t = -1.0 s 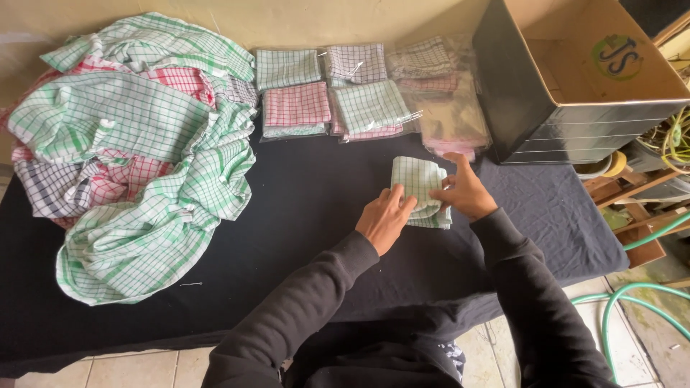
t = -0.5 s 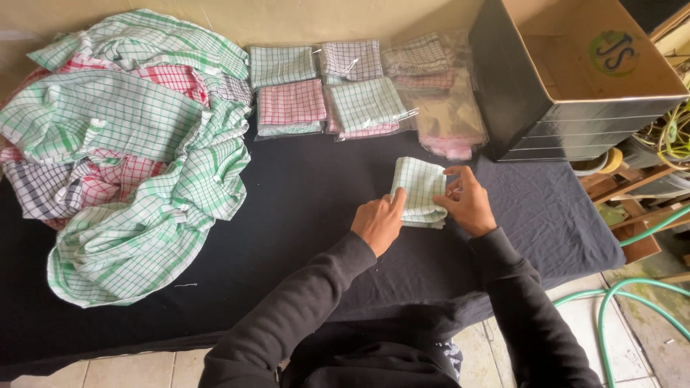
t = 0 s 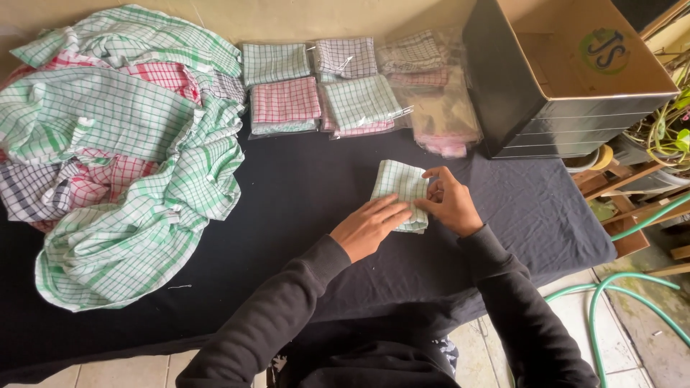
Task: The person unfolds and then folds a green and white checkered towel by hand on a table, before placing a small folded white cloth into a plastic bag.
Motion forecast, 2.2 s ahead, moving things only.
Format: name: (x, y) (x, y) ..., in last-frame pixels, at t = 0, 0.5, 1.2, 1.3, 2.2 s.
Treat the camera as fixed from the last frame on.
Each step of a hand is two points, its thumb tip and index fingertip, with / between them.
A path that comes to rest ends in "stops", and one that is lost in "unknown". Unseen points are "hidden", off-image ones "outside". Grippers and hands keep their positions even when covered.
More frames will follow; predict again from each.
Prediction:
folded green and white checkered towel: (400, 195) (398, 195) (399, 200) (400, 203) (362, 180)
left hand: (386, 224)/(410, 211) (401, 247)/(410, 224) (401, 202)/(402, 209) (396, 179)/(402, 166) (339, 150)/(340, 142)
right hand: (419, 203)/(428, 175) (388, 208)/(373, 185) (421, 159)/(397, 147) (436, 153)/(416, 146) (434, 158)/(434, 147)

